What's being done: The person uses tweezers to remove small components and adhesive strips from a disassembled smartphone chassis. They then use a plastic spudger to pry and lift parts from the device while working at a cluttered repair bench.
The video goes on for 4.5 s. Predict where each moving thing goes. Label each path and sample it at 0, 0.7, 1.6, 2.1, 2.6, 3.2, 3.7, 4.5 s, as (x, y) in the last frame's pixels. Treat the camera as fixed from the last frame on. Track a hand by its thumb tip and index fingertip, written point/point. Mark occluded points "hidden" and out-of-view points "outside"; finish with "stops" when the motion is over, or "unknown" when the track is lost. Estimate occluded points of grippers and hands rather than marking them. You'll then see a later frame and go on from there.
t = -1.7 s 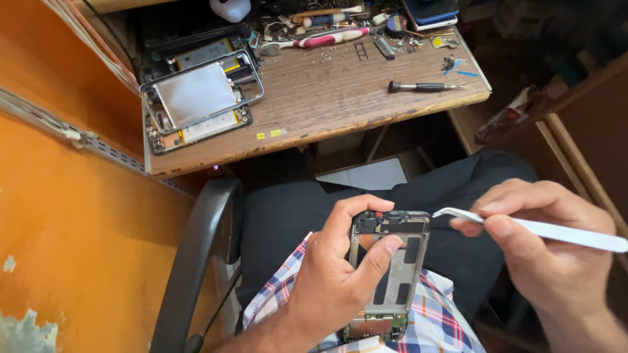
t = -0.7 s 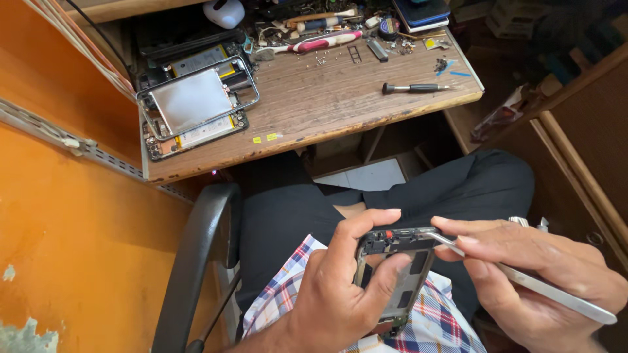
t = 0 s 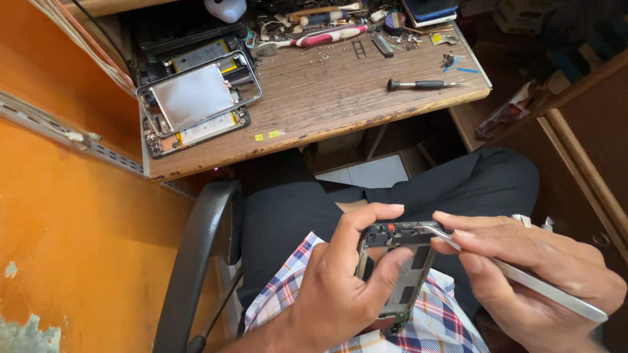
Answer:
curved metal tweezers: (518, 275) (497, 273) (496, 275) (477, 197) (455, 184) (454, 183) (520, 239) (547, 251)
black phone speaker module: (402, 234) (399, 233) (406, 239) (419, 244) (420, 243) (414, 237) (404, 234) (410, 240)
left hand: (405, 258)/(388, 208) (400, 257)/(386, 208) (409, 265)/(401, 202) (410, 269)/(405, 215) (411, 264)/(400, 215) (408, 257)/(396, 211) (402, 257)/(395, 213) (409, 264)/(397, 216)
right hand: (467, 245)/(465, 227) (445, 245)/(447, 228) (436, 269)/(433, 244) (443, 212)/(432, 216) (433, 194)/(421, 205) (426, 196)/(418, 203) (471, 236)/(465, 219) (496, 244)/(486, 233)

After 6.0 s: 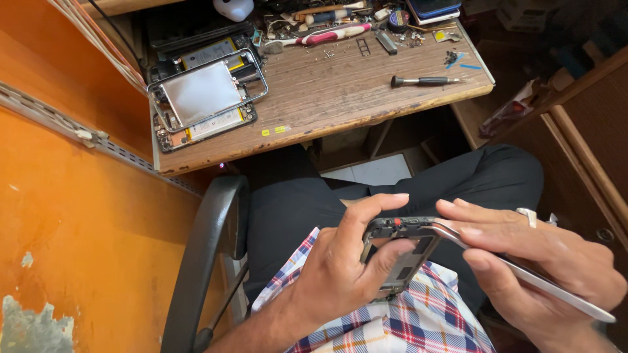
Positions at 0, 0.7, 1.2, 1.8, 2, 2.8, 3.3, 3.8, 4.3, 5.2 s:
smartphone chassis: (400, 260) (400, 264) (420, 269) (425, 269) (423, 268) (409, 259) (371, 202) (318, 155) (312, 130) (316, 137)
curved metal tweezers: (522, 273) (490, 277) (519, 237) (482, 200) (471, 189) (460, 175) (443, 144) (378, 98) (448, 82) (469, 120)
black phone speaker module: (407, 227) (403, 231) (425, 252) (437, 253) (435, 248) (429, 225) (382, 147) (334, 81) (398, 79) (401, 73)
black precision screwdriver: (428, 81) (428, 81) (428, 81) (428, 81) (428, 81) (428, 81) (428, 81) (428, 81) (428, 81) (424, 100)
left hand: (409, 247)/(395, 197) (410, 252)/(402, 199) (426, 274)/(419, 222) (424, 270)/(414, 220) (423, 265)/(411, 215) (399, 237)/(384, 211) (360, 163)/(347, 134) (322, 113)/(314, 94) (312, 98)/(308, 88) (314, 108)/(310, 96)
right hand: (465, 241)/(469, 221) (432, 252)/(438, 224) (470, 238)/(455, 238) (454, 218)/(445, 228) (447, 207)/(436, 216) (443, 179)/(429, 188) (391, 168)/(401, 131) (341, 107)/(353, 89) (428, 90)/(427, 86) (446, 121)/(443, 120)

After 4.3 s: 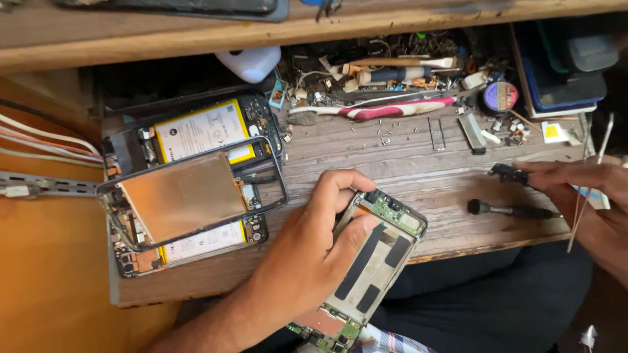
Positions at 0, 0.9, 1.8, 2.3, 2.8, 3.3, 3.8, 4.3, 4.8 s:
smartphone chassis: (363, 272) (363, 271) (372, 261) (369, 258) (367, 259) (392, 254) (410, 209) (387, 210) (387, 210)
curved metal tweezers: (587, 186) (580, 219) (529, 250) (474, 241) (476, 223) (497, 219) (473, 188) (461, 192) (457, 189)
black phone speaker module: (511, 175) (522, 164) stops
black precision screwdriver: (518, 211) (533, 190) (547, 181) stops
left hand: (371, 219)/(366, 188) (370, 224)/(364, 191) (355, 229)/(371, 176) (358, 221)/(370, 159) (368, 221)/(369, 151) (431, 232)/(466, 122) (416, 191)/(458, 102) (372, 204)/(383, 186) (366, 202)/(373, 182)
right hand: (545, 180)/(546, 174) (541, 203)/(537, 199) (469, 246)/(483, 219) (416, 246)/(429, 221) (423, 226)/(433, 204) (442, 215)/(459, 206) (443, 202)/(457, 189) (429, 208)/(441, 189) (445, 200)/(445, 193)

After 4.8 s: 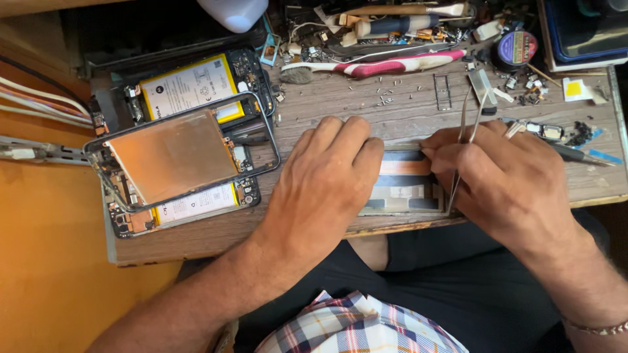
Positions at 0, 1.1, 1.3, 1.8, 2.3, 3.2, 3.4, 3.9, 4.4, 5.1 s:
curved metal tweezers: (463, 155) (471, 150) (452, 148) (432, 134) (418, 150) (458, 152) (568, 101) (498, 122) (470, 121) (470, 121)
flat grey pry tool: (482, 90) (482, 90) (482, 90) (482, 90) (482, 90) (482, 90) (482, 90) (482, 90) (482, 90) (500, 43)
left hand: (361, 171)/(369, 150) (356, 171)/(364, 157) (375, 170)/(382, 132) (371, 220)/(368, 90) (376, 227)/(364, 81) (371, 226)/(358, 89) (367, 221)/(364, 89) (360, 214)/(361, 87) (365, 216)/(361, 88) (367, 214)/(360, 86)
right hand: (448, 166)/(449, 161) (418, 172)/(447, 154) (408, 173)/(430, 160) (409, 164)/(419, 156) (416, 166)/(412, 157) (461, 160)/(452, 157) (562, 110)/(570, 89) (499, 136)/(501, 112) (516, 100)/(523, 86) (519, 38)/(530, 29)

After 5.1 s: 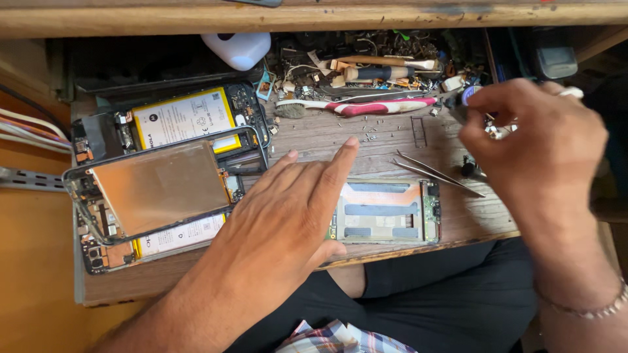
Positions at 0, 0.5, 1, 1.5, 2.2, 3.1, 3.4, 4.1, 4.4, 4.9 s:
smartphone chassis: (365, 211) (365, 211) (365, 211) (365, 211) (376, 210) (375, 229) (366, 231) (367, 235) stops
flat grey pry tool: (458, 112) hidden hidden hidden (437, 193) (426, 204) (381, 188) (375, 186) (372, 187) (370, 189)
tiny black component: hidden (470, 160) (440, 129) (439, 142) stops
left hand: (348, 255)/(349, 141) (347, 254)/(348, 142) (343, 256)/(346, 146) (346, 255)/(352, 139) (350, 253)/(357, 138) (324, 240)/(362, 153) (329, 243)/(351, 146) (332, 240)/(350, 147) (332, 238)/(349, 147) (314, 226)/(347, 144)
right hand: (471, 109)/(480, 103) (476, 188)/(469, 170) (444, 127)/(452, 116) (480, 147)/(492, 147) (445, 202)/(441, 188) (427, 214)/(428, 190) (391, 201)/(380, 178) (387, 198)/(379, 177) (387, 198)/(377, 177) (386, 198)/(374, 183)

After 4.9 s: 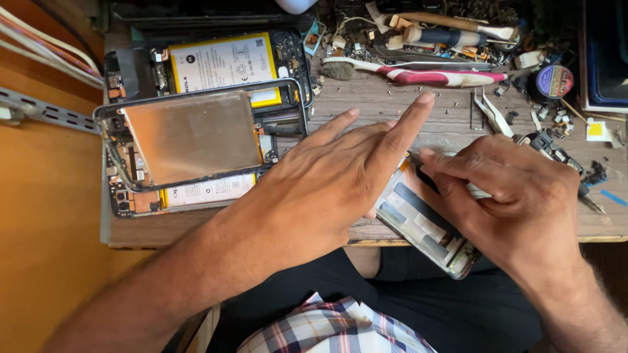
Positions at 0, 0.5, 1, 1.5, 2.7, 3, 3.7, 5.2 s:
smartphone chassis: (412, 209) (407, 206) (407, 205) (412, 212) (412, 224) stops
flat grey pry tool: (429, 157) (423, 159) (423, 160) (420, 163) (421, 166) stops
left hand: (355, 191)/(423, 98) (351, 193)/(420, 94) (351, 189)/(417, 97) (390, 175)/(393, 150) (405, 179)/(394, 150) (406, 182)/(396, 148) (410, 185)/(399, 146) (405, 190)/(397, 144)
right hand: (438, 171)/(429, 153) (437, 170)/(431, 157) (442, 174)/(432, 161) (434, 180)/(427, 164) (428, 190)/(428, 172) (431, 188)/(433, 177) (433, 181)/(434, 163) (433, 181)/(435, 161)

